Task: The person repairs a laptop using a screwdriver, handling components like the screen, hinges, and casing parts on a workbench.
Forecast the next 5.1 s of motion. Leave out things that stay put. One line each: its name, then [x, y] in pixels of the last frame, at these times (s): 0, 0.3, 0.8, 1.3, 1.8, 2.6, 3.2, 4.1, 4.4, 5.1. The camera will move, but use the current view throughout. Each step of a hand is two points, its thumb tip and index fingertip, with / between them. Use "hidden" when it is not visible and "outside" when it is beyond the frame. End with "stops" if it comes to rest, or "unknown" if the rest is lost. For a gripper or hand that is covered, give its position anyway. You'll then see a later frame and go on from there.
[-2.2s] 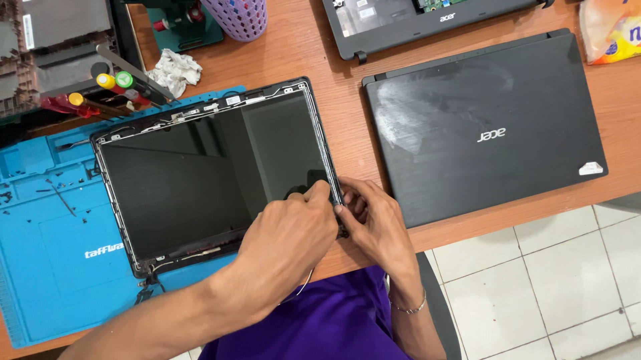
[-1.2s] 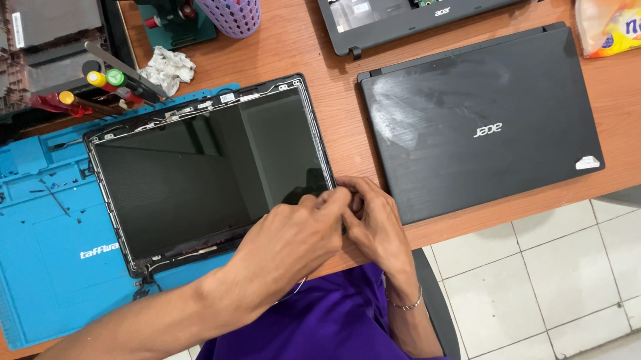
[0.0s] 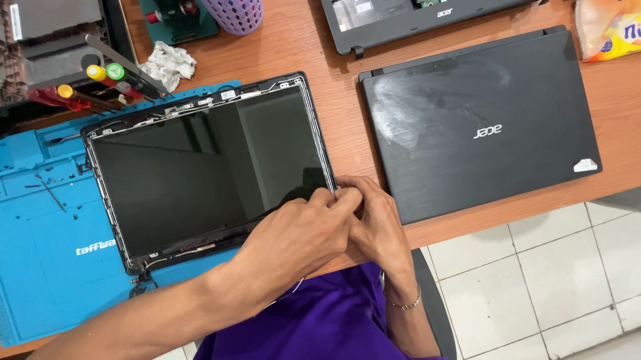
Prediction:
left hand: [314, 226]/[312, 214] [307, 221]/[306, 205] [296, 217]/[290, 206] [293, 219]/[293, 206] [307, 218]/[306, 208] [296, 226]/[303, 210] [292, 226]/[295, 212] [283, 224]/[268, 219] [293, 238]/[281, 217] [295, 239]/[279, 218]
right hand: [337, 206]/[339, 176] [337, 207]/[338, 179] [338, 212]/[335, 183] [347, 209]/[338, 186] [341, 209]/[341, 187] [344, 213]/[338, 188] [337, 212]/[336, 189] [346, 206]/[343, 202] [341, 214]/[339, 207] [336, 221]/[330, 208]

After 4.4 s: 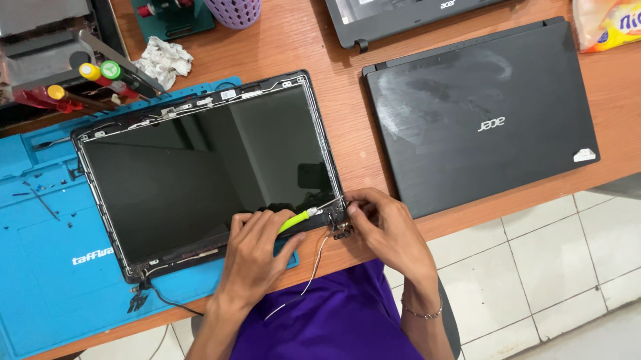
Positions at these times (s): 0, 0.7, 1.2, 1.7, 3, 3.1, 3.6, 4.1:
lime green screwdriver: [298, 218] [296, 218] [297, 217] [298, 220] [295, 226] [295, 227] [302, 223] [313, 221]
left hand: [303, 234]/[291, 214] [305, 235]/[289, 214] [304, 235]/[290, 214] [305, 236]/[291, 216] [283, 234]/[280, 223] [284, 236]/[277, 229] [291, 231]/[284, 230] [292, 238]/[298, 226]
right hand: [351, 208]/[348, 201] [345, 215]/[337, 202] stops

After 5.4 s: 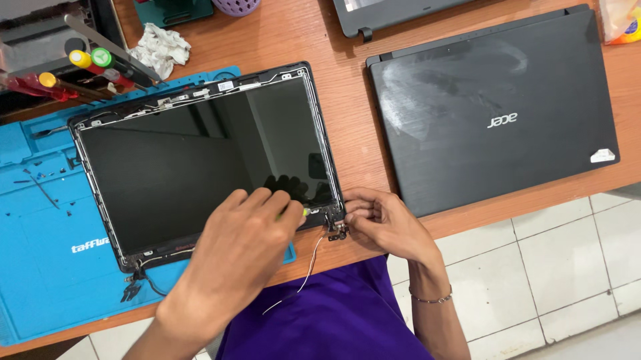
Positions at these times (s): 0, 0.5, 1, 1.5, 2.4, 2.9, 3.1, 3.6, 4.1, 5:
lime green screwdriver: [304, 212] [286, 212] [284, 214] [281, 214] [283, 224] hidden hidden hidden hidden hidden
left hand: [275, 231]/[285, 220] [281, 221]/[263, 226] [281, 222]/[268, 220] [273, 221]/[267, 216] [284, 237]/[285, 229] [297, 230]/[304, 223] [303, 226]/[309, 223] [296, 227]/[307, 213] [291, 227]/[302, 211] [297, 223]/[294, 216]
right hand: [353, 224]/[335, 207] [339, 207]/[337, 204] [338, 208]/[337, 206] [341, 206]/[341, 204] [339, 212]/[335, 200] [344, 215]/[334, 194] [342, 215]/[335, 192] [341, 213]/[344, 200] [345, 209]/[347, 201] [336, 208]/[337, 195]

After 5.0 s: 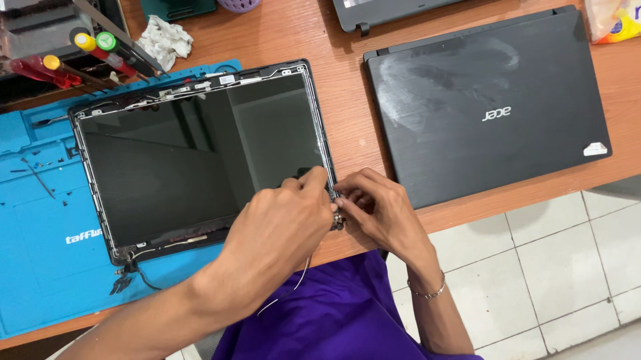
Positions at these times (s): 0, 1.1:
left hand: [300, 216]/[296, 209] [258, 215]/[245, 211]
right hand: [338, 203]/[339, 190] [317, 202]/[317, 191]

